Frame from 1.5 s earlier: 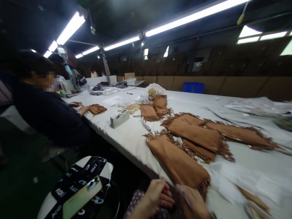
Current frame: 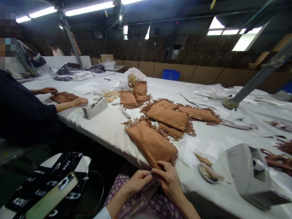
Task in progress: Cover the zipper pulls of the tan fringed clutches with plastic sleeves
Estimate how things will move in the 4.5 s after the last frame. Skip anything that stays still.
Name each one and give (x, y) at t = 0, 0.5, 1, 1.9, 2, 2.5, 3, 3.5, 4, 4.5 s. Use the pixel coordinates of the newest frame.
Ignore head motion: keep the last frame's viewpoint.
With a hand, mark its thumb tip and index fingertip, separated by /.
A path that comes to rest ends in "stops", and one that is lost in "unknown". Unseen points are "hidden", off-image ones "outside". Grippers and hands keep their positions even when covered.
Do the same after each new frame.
small clear plastic sleeve: (150, 181) (149, 179) (149, 177) (146, 183) (146, 183) (144, 182) (146, 177) (146, 176) (144, 183) (150, 176)
left hand: (154, 176)/(154, 183) (154, 166)/(154, 174) (152, 163)/(152, 171) (154, 172)/(151, 172) (153, 172)/(150, 172) (148, 168)/(152, 178) (148, 172)/(149, 177) (145, 178)/(150, 173) (141, 191)/(145, 186) (150, 170)/(151, 180)
right hand: (157, 172)/(152, 169) (159, 170)/(158, 158) (155, 170)/(154, 161) (153, 175)/(153, 184) (153, 174)/(153, 184) (150, 172)/(153, 182) (149, 171)/(152, 181) (147, 173)/(148, 178) (147, 171)/(150, 179) (149, 169)/(153, 179)

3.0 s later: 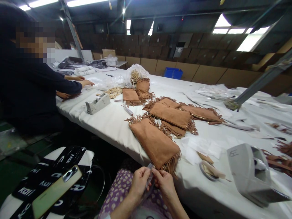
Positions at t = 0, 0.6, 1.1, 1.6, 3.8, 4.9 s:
small clear plastic sleeve: (150, 172) (150, 171) (148, 178) (154, 171) (150, 176) (150, 173)
left hand: (152, 167)/(152, 173) (149, 173)/(154, 169) (144, 185)/(148, 181) (154, 166)/(154, 176) (153, 176)/(151, 185) (151, 174)/(152, 182)
right hand: (153, 167)/(155, 177) (152, 168)/(152, 173) (151, 167)/(153, 174) (153, 165)/(156, 175) outside (151, 170)/(154, 178)

